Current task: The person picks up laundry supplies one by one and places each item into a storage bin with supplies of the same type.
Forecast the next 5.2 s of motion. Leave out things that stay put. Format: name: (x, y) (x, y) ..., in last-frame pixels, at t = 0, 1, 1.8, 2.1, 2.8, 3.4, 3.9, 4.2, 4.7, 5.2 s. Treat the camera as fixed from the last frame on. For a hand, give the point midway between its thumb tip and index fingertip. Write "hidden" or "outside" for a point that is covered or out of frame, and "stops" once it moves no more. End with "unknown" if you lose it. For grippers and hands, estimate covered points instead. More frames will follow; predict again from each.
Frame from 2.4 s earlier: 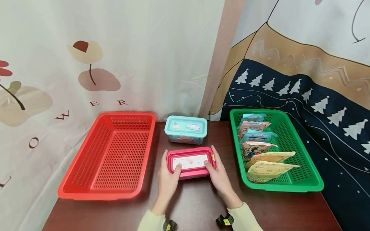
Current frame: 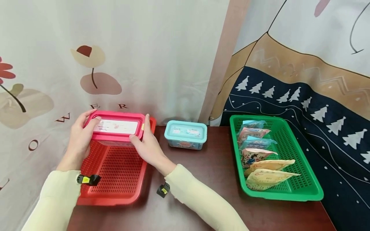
pink laundry pod box: (116, 128) (119, 138) stops
left hand: (91, 113) (99, 124) (99, 126) (104, 120) (134, 120) (156, 128) (171, 138) (171, 140) stops
right hand: (133, 124) (130, 129) (127, 129) (134, 129) (175, 136) (197, 137) (202, 133) (202, 130) (201, 130) (204, 135)

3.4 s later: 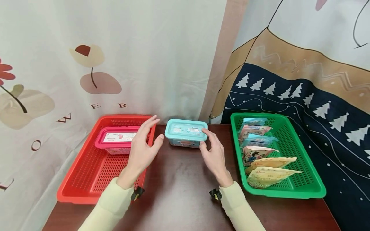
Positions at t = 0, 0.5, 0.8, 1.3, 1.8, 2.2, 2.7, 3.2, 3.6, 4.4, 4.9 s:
light blue laundry pod box: (186, 133) (186, 133) (186, 133) (187, 133) (190, 138) (192, 145) (193, 146) (193, 146) (192, 149) (188, 148) (172, 143)
left hand: (156, 127) (171, 137) (171, 139) (172, 141) (170, 142) (170, 142) (170, 140) (169, 141) (168, 144) (161, 143) (142, 137)
right hand: (197, 135) (203, 131) (203, 128) (201, 129) (205, 133) (208, 140) (209, 139) (208, 140) (207, 142) (204, 142) (190, 140)

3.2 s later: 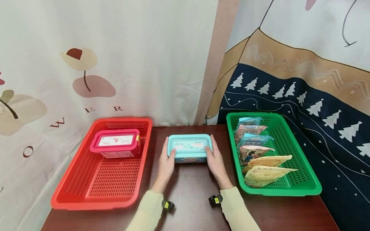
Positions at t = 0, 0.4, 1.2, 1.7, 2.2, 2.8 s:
light blue laundry pod box: (190, 148) (189, 150) (184, 150) (168, 146) (133, 149) (104, 158)
left hand: (165, 143) (165, 146) (157, 145) (137, 140) (101, 141) (75, 149)
right hand: (204, 140) (204, 143) (201, 143) (186, 142) (155, 145) (127, 152)

